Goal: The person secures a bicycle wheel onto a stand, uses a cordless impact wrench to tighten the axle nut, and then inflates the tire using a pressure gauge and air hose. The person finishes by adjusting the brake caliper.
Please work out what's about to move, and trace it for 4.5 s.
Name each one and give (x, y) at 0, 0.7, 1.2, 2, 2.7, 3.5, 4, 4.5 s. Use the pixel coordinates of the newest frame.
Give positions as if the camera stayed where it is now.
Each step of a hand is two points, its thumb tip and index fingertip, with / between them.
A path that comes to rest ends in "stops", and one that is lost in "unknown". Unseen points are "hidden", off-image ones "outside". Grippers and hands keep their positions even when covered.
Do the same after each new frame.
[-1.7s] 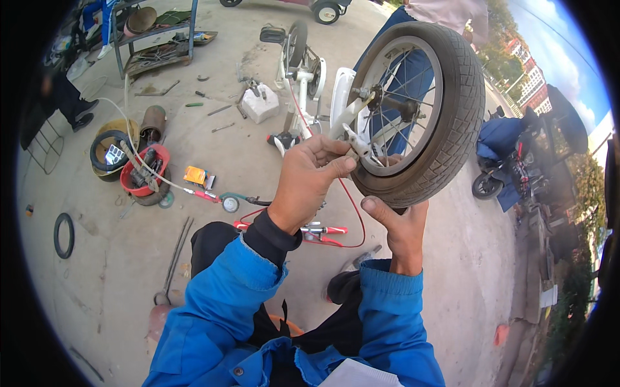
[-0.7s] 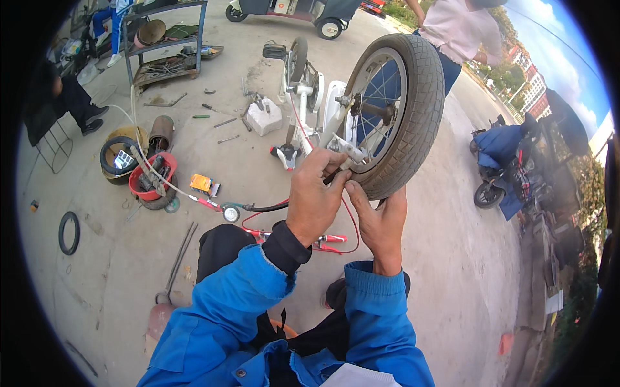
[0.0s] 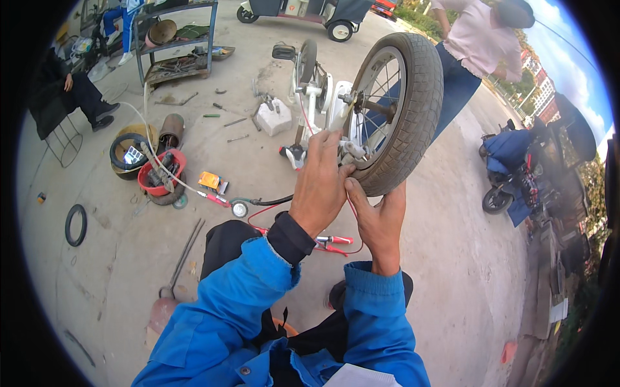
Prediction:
tire inflator with pressure gauge and air hose: (239, 208) (241, 214) (231, 210) (223, 205) (237, 201) (233, 189) (166, 232) (184, 288)
left hand: (341, 165)/(339, 133) (352, 166)/(342, 146) (351, 154)/(342, 143) (354, 165)/(347, 153) (238, 192)/(230, 179) (218, 173)/(218, 175) (147, 199)/(151, 205) (161, 253)/(161, 256)
right hand: (348, 182)/(376, 153) (349, 182)/(378, 164) (353, 182)/(381, 169) (359, 180)/(377, 157) (375, 180)/(399, 153) (388, 186)/(420, 165) (365, 188)/(383, 164) (366, 186)/(383, 164)

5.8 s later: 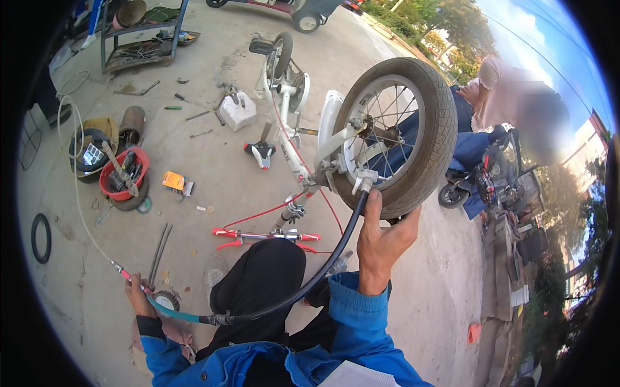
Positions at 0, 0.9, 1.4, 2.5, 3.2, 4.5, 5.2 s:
tire inflator with pressure gauge and air hose: (165, 304) (165, 303) (165, 299) (167, 302) (164, 300) (116, 285) (131, 280)
small bicycle front wheel: (394, 135) (393, 137) (393, 137) (393, 136) (393, 137) (356, 123) (372, 126)
left hand: (134, 272)/(136, 276) (135, 271)/(137, 274) (136, 268)/(137, 272) (136, 271)/(137, 274) (135, 268)/(137, 273) (102, 253)/(101, 261) (108, 251)/(116, 252)
right hand: (374, 192)/(396, 187) (369, 193)/(395, 188) (371, 191)/(399, 189) (363, 196)/(392, 186) (378, 188)/(402, 185) (318, 197)/(361, 188) (331, 197)/(374, 188)

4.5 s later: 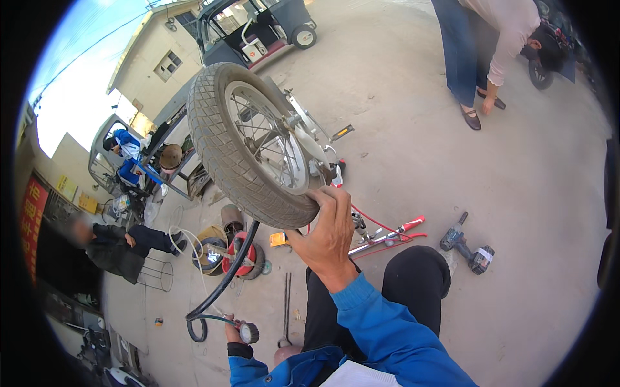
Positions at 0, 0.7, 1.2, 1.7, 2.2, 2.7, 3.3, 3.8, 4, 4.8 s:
tire inflator with pressure gauge and air hose: (247, 333) (262, 326) (291, 314) (305, 314) (313, 308) (319, 281) (299, 284) (267, 289) (285, 260) (272, 290)
small bicycle front wheel: (257, 145) (262, 140) (306, 111) (318, 102) (313, 109) (308, 113) (301, 116) stops
left hand: (229, 315)/(232, 320) (237, 312)/(246, 311) (265, 303)/(271, 308) (278, 302)/(280, 306) (289, 299)/(292, 304) (285, 293)/(284, 291) (297, 196)/(298, 169) (296, 201)/(292, 179) (299, 202)/(295, 176) (300, 199)/(298, 166)
right hand: (289, 220)/(312, 190) (282, 220)/(308, 187) (306, 206)/(324, 175) (313, 198)/(327, 174) (301, 218)/(323, 179) (294, 217)/(305, 181) (287, 218)/(298, 186) (284, 216)/(291, 188) (285, 217)/(292, 189) (283, 213)/(291, 186)

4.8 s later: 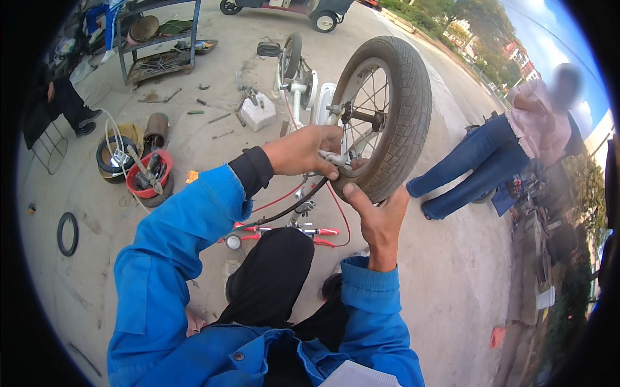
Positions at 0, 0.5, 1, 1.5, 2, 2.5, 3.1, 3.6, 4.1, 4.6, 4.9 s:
tire inflator with pressure gauge and air hose: (233, 241) (241, 219) (236, 217) stops
left hand: (332, 174)/(342, 147) (285, 163)/(280, 148) (201, 216)/(201, 213) (195, 235)/(189, 224) (205, 299)/(206, 275) (236, 256)/(239, 237) (312, 192)/(312, 172) (342, 164)/(343, 160) (342, 160)/(344, 159) (312, 203)/(312, 190) (322, 242)/(322, 231)
right hand: (349, 184)/(358, 166) (346, 183)/(372, 163) (332, 211)/(364, 195) (347, 202)/(396, 179) (345, 191)/(387, 172) (346, 190)/(382, 181) (341, 195)/(369, 179) (350, 190)/(385, 175) (350, 195)/(385, 179) (370, 191)/(411, 178) (333, 208)/(356, 195)

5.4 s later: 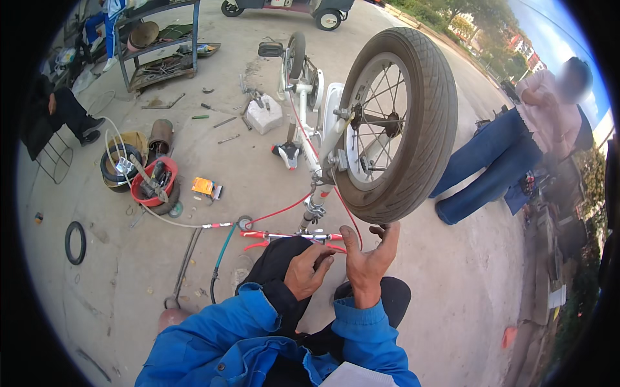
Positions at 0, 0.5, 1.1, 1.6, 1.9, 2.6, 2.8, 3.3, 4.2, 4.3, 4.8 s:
tire inflator with pressure gauge and air hose: (244, 223) (244, 223) (244, 223) (244, 223) (244, 223) (244, 223) (244, 223) (239, 228) (194, 283) (196, 285) (184, 306)
small bicycle front wheel: (394, 126) (395, 125) (397, 125) (401, 127) (400, 126) (408, 129) (403, 138) (414, 145) (431, 160) (430, 160) (444, 167)
left hand: (331, 260)/(331, 251) (331, 260)/(332, 250) (333, 259)/(333, 250) (333, 261)/(333, 252) (332, 260)/(332, 251) (286, 250)/(285, 242) (234, 244)/(229, 234) (192, 253)/(196, 255) (185, 277)/(184, 276) (189, 273)/(188, 271) (181, 286)/(180, 284)
right hand: (342, 227)/(375, 213) (345, 219)/(380, 201) (351, 214)/(386, 197) (354, 215)/(383, 201) (371, 216)/(417, 200) (372, 211)/(398, 199) (374, 210)/(399, 198) (380, 207)/(401, 196) (414, 207)/(422, 206) (414, 207)/(421, 206) (427, 205)/(437, 211)

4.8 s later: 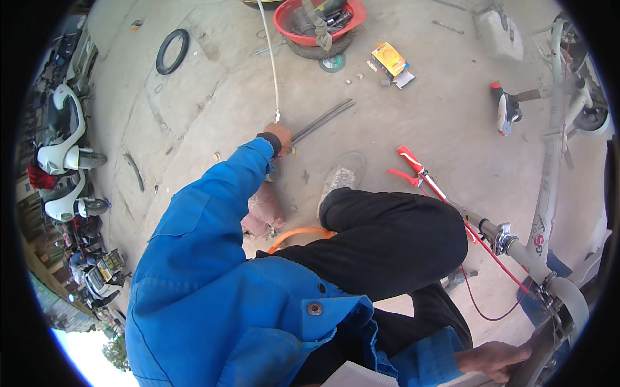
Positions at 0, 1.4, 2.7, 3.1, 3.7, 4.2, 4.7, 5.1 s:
right hand: (530, 345)/(525, 350) (537, 344)/(536, 350) (513, 370)/(527, 386) (508, 381)/outside (510, 382)/outside (510, 378)/outside stops

